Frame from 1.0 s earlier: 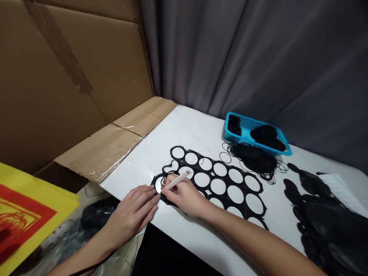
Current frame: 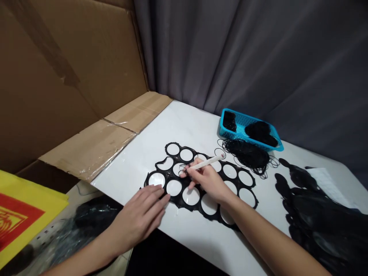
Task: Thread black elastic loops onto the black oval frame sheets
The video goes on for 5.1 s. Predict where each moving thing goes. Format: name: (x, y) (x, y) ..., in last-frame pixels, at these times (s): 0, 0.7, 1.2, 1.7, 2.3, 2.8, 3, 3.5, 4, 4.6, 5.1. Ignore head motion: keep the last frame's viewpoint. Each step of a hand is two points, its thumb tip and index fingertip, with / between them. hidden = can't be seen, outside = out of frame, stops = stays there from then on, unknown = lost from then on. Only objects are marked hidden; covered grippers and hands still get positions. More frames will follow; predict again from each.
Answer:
black rubber sheet with oval holes: (201, 184) (201, 184) (201, 184) (201, 184) (201, 184) (201, 184) (201, 184) (201, 184) (201, 184) (201, 184) (209, 184)
white tweezers: (204, 163) (191, 190) (221, 160) (252, 163) (267, 178) (261, 132) (294, 163) outside outside (326, 224) (281, 186)
small bunch of black elastic loops: (185, 170) (176, 186) (203, 157) (222, 173) (238, 181) (245, 144) hidden hidden hidden hidden hidden
left hand: (161, 208)/(170, 197) (164, 215)/(173, 204) (162, 214)/(173, 204) (205, 183)/(210, 164) (240, 176)/(233, 163) (203, 137)/(202, 135) (201, 134)/(199, 135) (238, 226)/(243, 226) (252, 227)/(260, 234) (203, 145)/(199, 144) (194, 143)/(188, 144)
right hand: (187, 167)/(192, 172) (177, 195)/(183, 202) (208, 159)/(208, 165) (231, 166)/(233, 171) (253, 179)/(248, 180) (244, 136)/(249, 140) (265, 159)/(269, 168) (268, 240)/(260, 241) (292, 256)/(278, 255) (296, 211)/(298, 220) (270, 180)/(266, 182)

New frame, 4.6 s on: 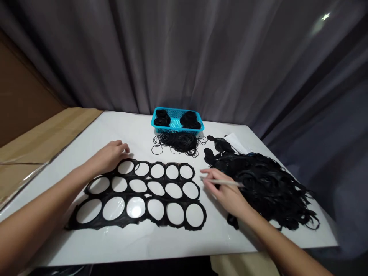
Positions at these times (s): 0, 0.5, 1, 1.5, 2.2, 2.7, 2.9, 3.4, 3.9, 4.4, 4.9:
white tweezers: (221, 182) (201, 165) (220, 169) (229, 207) (210, 236) (233, 177) (212, 184) (211, 189) (223, 155) (202, 165) (197, 168)
small bunch of black elastic loops: hidden hidden hidden hidden hidden (211, 179) (192, 181) (191, 183) (209, 157) (180, 176) (174, 175)
left hand: (132, 155)/(130, 156) (126, 157)/(122, 160) (138, 176)/(142, 177) (178, 233)/(189, 213) (178, 235)/(192, 217) (184, 230)/(194, 206) (188, 216)/(193, 193) (186, 216)/(193, 193) (184, 217)/(191, 194) (181, 182)/(178, 160) (173, 174)/(174, 161)
right hand: (206, 182)/(208, 188) (194, 163)/(193, 167) (201, 168)/(203, 175) (205, 204)/(207, 213) (198, 219)/(193, 223) (216, 175)/(216, 179) (197, 185)/(199, 190) (195, 189)/(196, 194) (215, 153)/(212, 156) (182, 171)/(187, 174) (177, 173)/(182, 176)

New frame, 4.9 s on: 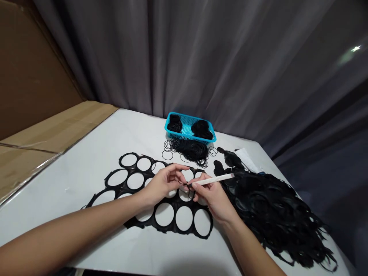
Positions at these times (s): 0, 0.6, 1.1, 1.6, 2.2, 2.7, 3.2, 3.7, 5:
white tweezers: (213, 180) (214, 194) (212, 189) (233, 170) (219, 182) (208, 191) (243, 155) (211, 167) (225, 161)
small bunch of black elastic loops: (187, 184) (185, 187) (187, 190) (210, 172) (202, 180) (200, 175) (227, 158) (193, 172) (206, 167)
left hand: (188, 183)/(189, 170) (190, 187)/(187, 176) (178, 180)/(184, 165) (188, 204)/(198, 191) (190, 214)/(198, 194) (190, 213)/(198, 194) (189, 214)/(198, 194) (180, 203)/(184, 184) (180, 201)/(184, 185)
right hand: (191, 183)/(195, 186) (190, 187)/(193, 195) (197, 195)/(203, 197) (210, 169)/(217, 175) (203, 181)/(204, 185) (204, 180)/(202, 183) (226, 154)/(233, 157) (193, 170)/(200, 172) (208, 160)/(216, 166)

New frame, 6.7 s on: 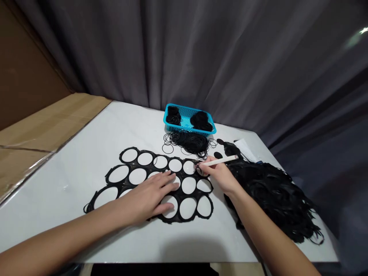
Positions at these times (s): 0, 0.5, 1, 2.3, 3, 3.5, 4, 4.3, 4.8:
white tweezers: (219, 161) (205, 161) (190, 166) (211, 154) (189, 187) (205, 161) (196, 184) (191, 213) (187, 238)
small bunch of black elastic loops: (198, 166) (188, 168) (174, 164) (192, 161) (176, 181) (197, 156) (176, 187) (171, 204) (171, 204)
left hand: (172, 205)/(180, 187) (165, 196)/(172, 180) (168, 196)/(172, 175) (168, 193)/(172, 178) (159, 216)/(171, 195) (160, 216)/(170, 197) (158, 232)/(166, 219) (159, 246)/(165, 223) (159, 243)/(166, 225)
right hand: (198, 164)/(206, 168) (189, 163)/(195, 164) (175, 169)/(179, 173) (193, 157)/(201, 160) (173, 189)/(177, 193) (198, 159)/(200, 164) (176, 193)/(184, 194) (171, 216)/(177, 222) (172, 224)/(170, 233)

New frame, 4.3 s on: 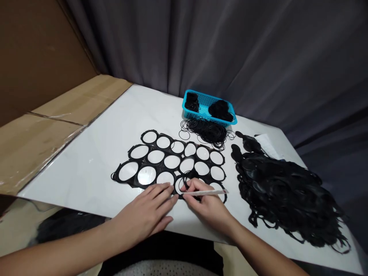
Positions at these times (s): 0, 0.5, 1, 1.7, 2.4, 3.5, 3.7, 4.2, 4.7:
white tweezers: (204, 193) (199, 214) (243, 155) (211, 168) (185, 191) (198, 158) (209, 148) (190, 162) (182, 186)
small bunch of black elastic loops: (186, 182) (185, 183) (218, 154) (192, 173) (176, 178) (186, 167) (191, 153) (181, 155) (177, 161)
left hand: (173, 216)/(178, 199) (172, 213)/(179, 200) (169, 213)/(178, 202) (162, 200)/(173, 194) (154, 212)/(162, 197) (167, 192)/(172, 180) (165, 198)/(174, 185) (170, 196)/(170, 173) (169, 195)/(170, 174)
right hand: (185, 193)/(191, 199) (185, 200)/(183, 207) (221, 150)/(224, 156) (195, 175)/(202, 175) (168, 192)/(171, 197) (190, 169)/(195, 168) (200, 151)/(205, 153) (173, 167)/(176, 171) (174, 172)/(172, 177)

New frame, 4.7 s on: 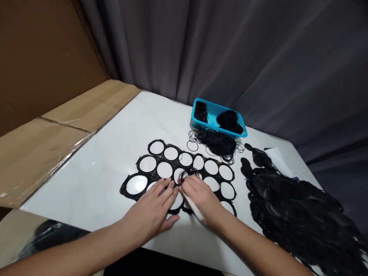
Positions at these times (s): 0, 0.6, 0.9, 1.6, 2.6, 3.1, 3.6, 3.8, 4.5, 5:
white tweezers: (192, 205) (217, 150) (206, 159) (199, 172) (203, 146) (186, 156) (224, 133) (206, 136) (172, 148) (202, 127)
small bunch of black elastic loops: (187, 176) (195, 156) (190, 160) (188, 161) (184, 156) (176, 153) (209, 139) (189, 145) (166, 146) (190, 132)
left hand: (177, 212)/(179, 189) (185, 186)/(182, 170) (181, 188)/(182, 171) (182, 188)/(182, 171) (169, 182)/(169, 165) (169, 182)/(169, 166) (168, 183)/(168, 167) (167, 180)/(167, 166) (161, 174)/(159, 160) (160, 174)/(158, 160)
right hand: (183, 187)/(182, 193) (197, 153)/(205, 156) (189, 161)/(195, 166) (187, 170)/(188, 175) (185, 151)/(191, 152) (172, 160)/(175, 164) (204, 135)/(208, 138) (187, 139)/(195, 141) (160, 154)/(162, 156) (189, 130)/(191, 134)

